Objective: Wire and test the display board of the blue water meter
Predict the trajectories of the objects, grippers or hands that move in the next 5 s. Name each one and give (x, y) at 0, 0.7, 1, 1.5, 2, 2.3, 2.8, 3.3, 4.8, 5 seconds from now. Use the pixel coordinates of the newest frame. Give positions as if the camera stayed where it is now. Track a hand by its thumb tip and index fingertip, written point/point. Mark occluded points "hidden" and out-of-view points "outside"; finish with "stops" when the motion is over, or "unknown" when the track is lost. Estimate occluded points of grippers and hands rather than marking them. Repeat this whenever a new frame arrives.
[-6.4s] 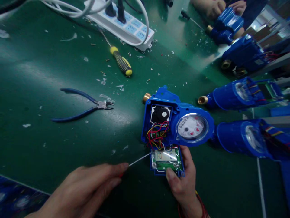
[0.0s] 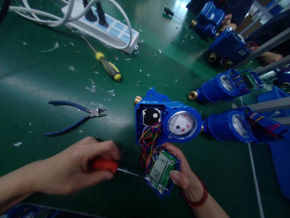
orange-handled screwdriver: (111, 167) (112, 167) (112, 167) (112, 167) (110, 167) (112, 161) (113, 161) (112, 162) (113, 158) (91, 155)
left hand: (109, 169)/(114, 162) (112, 172)/(114, 169) (113, 172)/(116, 167) (112, 172)/(116, 168) (110, 170)/(107, 175) (112, 165)/(109, 170) (112, 167)/(107, 172) (117, 170)/(110, 169) (114, 160)/(109, 163) (95, 164)/(97, 155)
right hand: (172, 178)/(164, 147) (175, 178)/(161, 148) (176, 180)/(163, 147) (177, 180)/(165, 147) (171, 214)/(155, 153) (155, 200)/(159, 147) (274, 171)/(239, 158) (161, 201)/(158, 151) (158, 209)/(154, 158) (157, 204)/(156, 156)

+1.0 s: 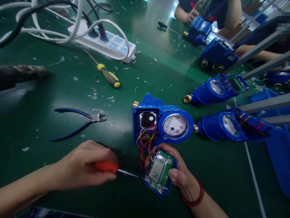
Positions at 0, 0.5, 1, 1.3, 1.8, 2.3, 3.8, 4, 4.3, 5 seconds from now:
orange-handled screwdriver: (112, 168) (112, 168) (110, 168) (112, 163) (113, 163) (113, 163) (113, 160) (92, 157) (94, 138) (91, 141)
LCD display board in blue housing: (160, 171) (161, 171) (158, 172) (156, 167) (156, 167) (159, 173) (156, 172) (157, 172) (154, 173) (149, 176)
left hand: (113, 173)/(115, 168) (112, 174)/(116, 169) (110, 171)/(108, 176) (112, 166)/(109, 172) (112, 169)/(108, 174) (117, 171)/(110, 170) (114, 162)/(110, 165) (97, 165)/(98, 157) (94, 150)/(96, 131) (131, 169)/(137, 167)
right hand: (171, 177)/(159, 148) (172, 177)/(161, 148) (167, 210)/(153, 154) (153, 199)/(156, 148) (256, 164)/(228, 154) (159, 200)/(155, 152) (156, 208)/(152, 159) (155, 203)/(154, 157) (150, 208)/(154, 157) (138, 193)/(150, 164)

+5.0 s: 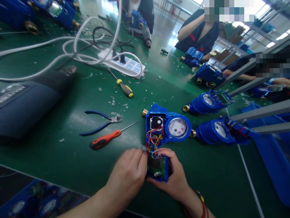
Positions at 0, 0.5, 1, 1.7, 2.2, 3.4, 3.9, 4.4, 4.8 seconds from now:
left hand: (142, 161)/(147, 160) (142, 158)/(145, 163) (144, 152)/(145, 156) (146, 153)/(145, 152) (141, 141)/(138, 145) unknown
right hand: (149, 180)/(158, 155) (147, 174)/(156, 155) (149, 167)/(157, 155) (148, 169)/(160, 153) (149, 175)/(162, 154) (148, 180)/(158, 152) (152, 186)/(163, 151) (152, 190)/(163, 151) (148, 186)/(161, 151)

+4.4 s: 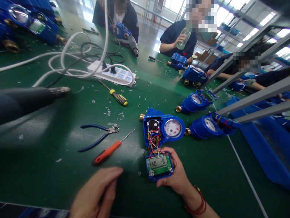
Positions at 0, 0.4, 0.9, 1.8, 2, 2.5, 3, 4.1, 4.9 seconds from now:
right hand: (159, 191)/(163, 152) (154, 189)/(162, 153) (152, 187)/(161, 153) (152, 189)/(162, 153) (152, 187)/(163, 154) (153, 187)/(163, 153) (172, 166)/(156, 153) (156, 191)/(161, 155) (161, 192)/(161, 154)

